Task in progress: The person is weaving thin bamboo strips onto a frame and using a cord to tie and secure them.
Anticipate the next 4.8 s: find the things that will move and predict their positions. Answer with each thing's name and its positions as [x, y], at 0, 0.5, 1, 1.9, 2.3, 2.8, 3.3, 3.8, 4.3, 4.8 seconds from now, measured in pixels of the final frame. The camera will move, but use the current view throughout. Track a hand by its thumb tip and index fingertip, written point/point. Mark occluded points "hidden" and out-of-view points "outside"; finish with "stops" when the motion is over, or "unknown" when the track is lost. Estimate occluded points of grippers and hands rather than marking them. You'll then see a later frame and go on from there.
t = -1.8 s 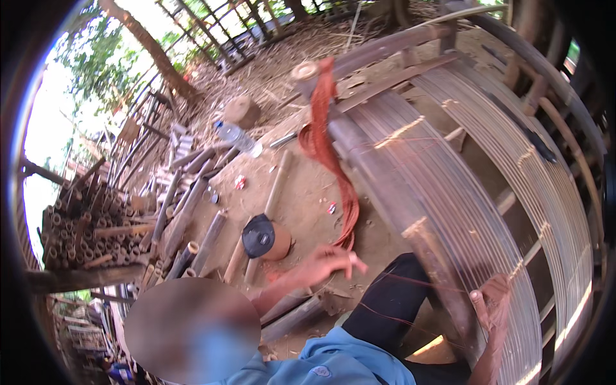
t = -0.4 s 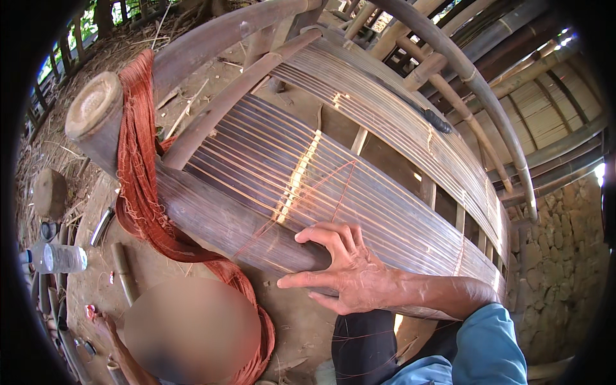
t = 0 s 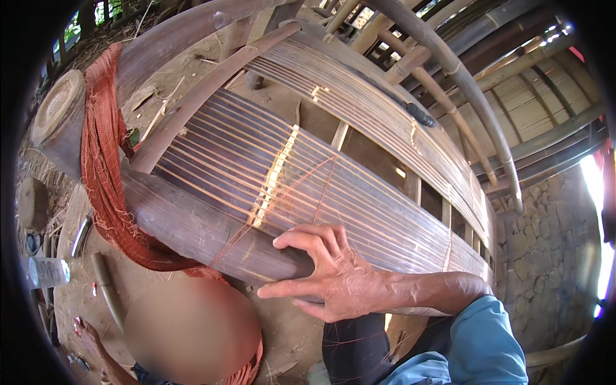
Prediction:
small orange snack packet: [78, 325] [83, 322] [83, 328] [460, 371] [470, 359] [468, 353] [461, 360] [448, 373] stops
left hand: [79, 317]/[72, 312] [80, 316]/[75, 314] [80, 319]/[76, 317] [368, 339]/[363, 334] [401, 339]/[397, 336] [403, 335]/[403, 331] [390, 337]/[388, 338] [380, 356]/[374, 348] [377, 366]/[371, 356] [379, 369]/[373, 359]
right hand: [303, 299]/[265, 295] [298, 301]/[264, 294] [298, 302]/[261, 301] [395, 342]/[390, 334] [415, 339]/[413, 335] [415, 335]/[423, 335] [411, 360]/[417, 359] [404, 361]/[401, 357] [403, 356]/[401, 354] [411, 364]/[411, 363]

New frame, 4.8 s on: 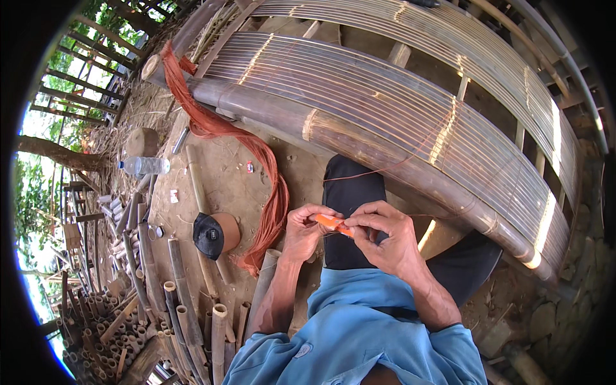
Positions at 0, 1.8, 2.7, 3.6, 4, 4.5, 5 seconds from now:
small orange snack packet: [332, 223] [272, 172] [225, 214] [218, 236] [206, 228] stops
left hand: [332, 226]/[330, 212] [278, 181]/[270, 169] [226, 214]/[222, 215] [199, 246]/[199, 251] [220, 139]/[218, 144] [235, 90]/[210, 87] [179, 126]/[184, 132]
right hand: [357, 230]/[349, 223] outside [465, 165]/[462, 164] [452, 153]/[452, 151] [472, 162]/[479, 162] [416, 296]/[420, 284] [431, 144]/[431, 135]

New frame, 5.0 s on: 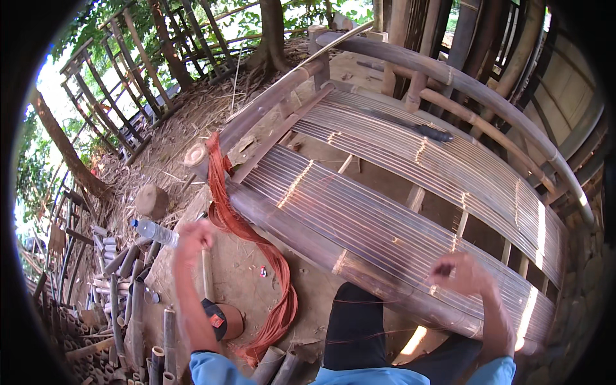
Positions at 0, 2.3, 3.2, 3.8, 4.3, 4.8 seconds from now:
thin orange tying cord: [378, 300] [378, 300] [378, 300] [440, 298] [456, 302] [472, 291]
left hand: [208, 224]/[211, 231] [235, 171]/[239, 177] [462, 312]/[453, 310] [471, 319]/[457, 338] [494, 346]/[467, 360] [495, 284]/[488, 289]
right hand: [431, 280]/[431, 273] [359, 187]/[367, 197] [512, 263]/[507, 270] [484, 299]/[485, 288] [483, 295]/[484, 301] [509, 278]/[504, 272]

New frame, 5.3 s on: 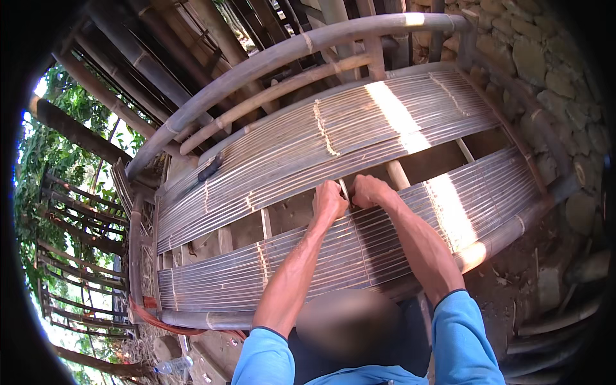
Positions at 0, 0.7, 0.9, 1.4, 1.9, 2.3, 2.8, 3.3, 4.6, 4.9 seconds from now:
thin orange tying cord: [350, 212] [344, 211] [323, 237] [326, 276] [328, 303] [349, 245] stops
thin orange tying cord: hidden hidden hidden hidden hidden [475, 215] [470, 215] [457, 224] [460, 151] [458, 159]
left hand: [336, 202]/[340, 198] [328, 224]/[322, 202] [296, 299]/[305, 305] outside outside outside/[327, 381] [415, 308]/[413, 285] [433, 253]/[425, 253] [440, 165]/[439, 167] [452, 164]/[452, 167]
right hand: [356, 199]/[353, 198] [364, 183]/[363, 178] [368, 191]/[373, 188] [363, 203]/[374, 203] [332, 292]/[349, 279] [447, 238]/[467, 237] [463, 238]/[467, 238] [452, 248]/[457, 247] [470, 151]/[468, 153] [468, 156]/[467, 159]

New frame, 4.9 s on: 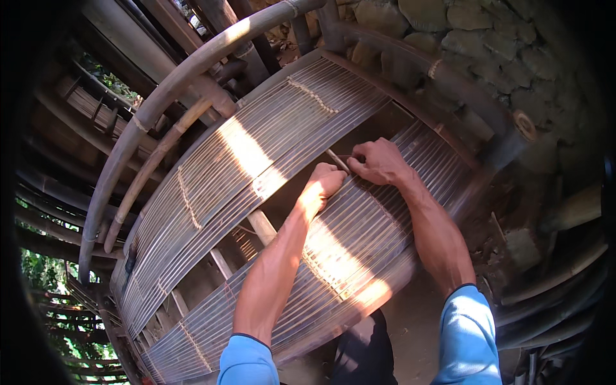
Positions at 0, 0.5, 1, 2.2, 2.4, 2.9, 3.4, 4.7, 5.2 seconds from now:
thin orange tying cord: [346, 166] [356, 172] [353, 316] hidden hidden hidden hidden [376, 232] [348, 267]
long thin bamboo strip: hidden hidden hidden [209, 254] [212, 255] [251, 239] [254, 247] stops
left hand: [342, 173]/[345, 175] [364, 214]/[355, 213] outside [209, 262]/[204, 257] [213, 263]/[208, 254] [213, 273]/[209, 277] [211, 284]/[209, 291] [280, 286]/[275, 283] [321, 269]/[324, 260]
right hand: [354, 161]/[358, 161] [358, 153]/[356, 154] [350, 300]/[350, 275] [329, 159]/[331, 140] [339, 150]/[342, 131] [333, 156]/[348, 145] [344, 158]/[365, 154] [396, 254]/[402, 252] [373, 278]/[381, 272]

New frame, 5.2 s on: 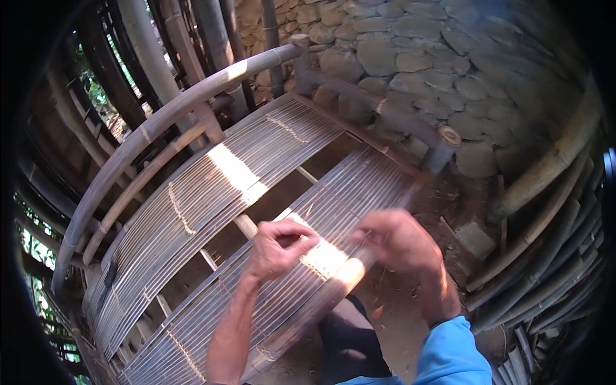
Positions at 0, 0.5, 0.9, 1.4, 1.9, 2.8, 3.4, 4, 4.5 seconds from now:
thin orange tying cord: [223, 287] [223, 287] [223, 287] [223, 287] [223, 287] [223, 287] [223, 287] [226, 357] [174, 290]
thin orange tying cord: [332, 236] [314, 189] [315, 186] [326, 173] [346, 206] [337, 193] [419, 217] hidden hidden
left hand: [313, 238]/[313, 235] [298, 196]/[296, 198] [307, 187]/[312, 189] [325, 176]/[305, 155] [376, 228]/[377, 206] [299, 203]/[301, 203] [261, 269]/[246, 276] [261, 368]/[267, 367] [166, 316]/[165, 316]
right hand: [351, 241]/[356, 238] [309, 157]/[320, 176] [309, 159]/[317, 175] [333, 142]/[329, 135] [323, 172]/[338, 180] [354, 159]/[345, 176] [448, 236]/[441, 234] [256, 319]/[233, 289] [214, 262]/[215, 258]

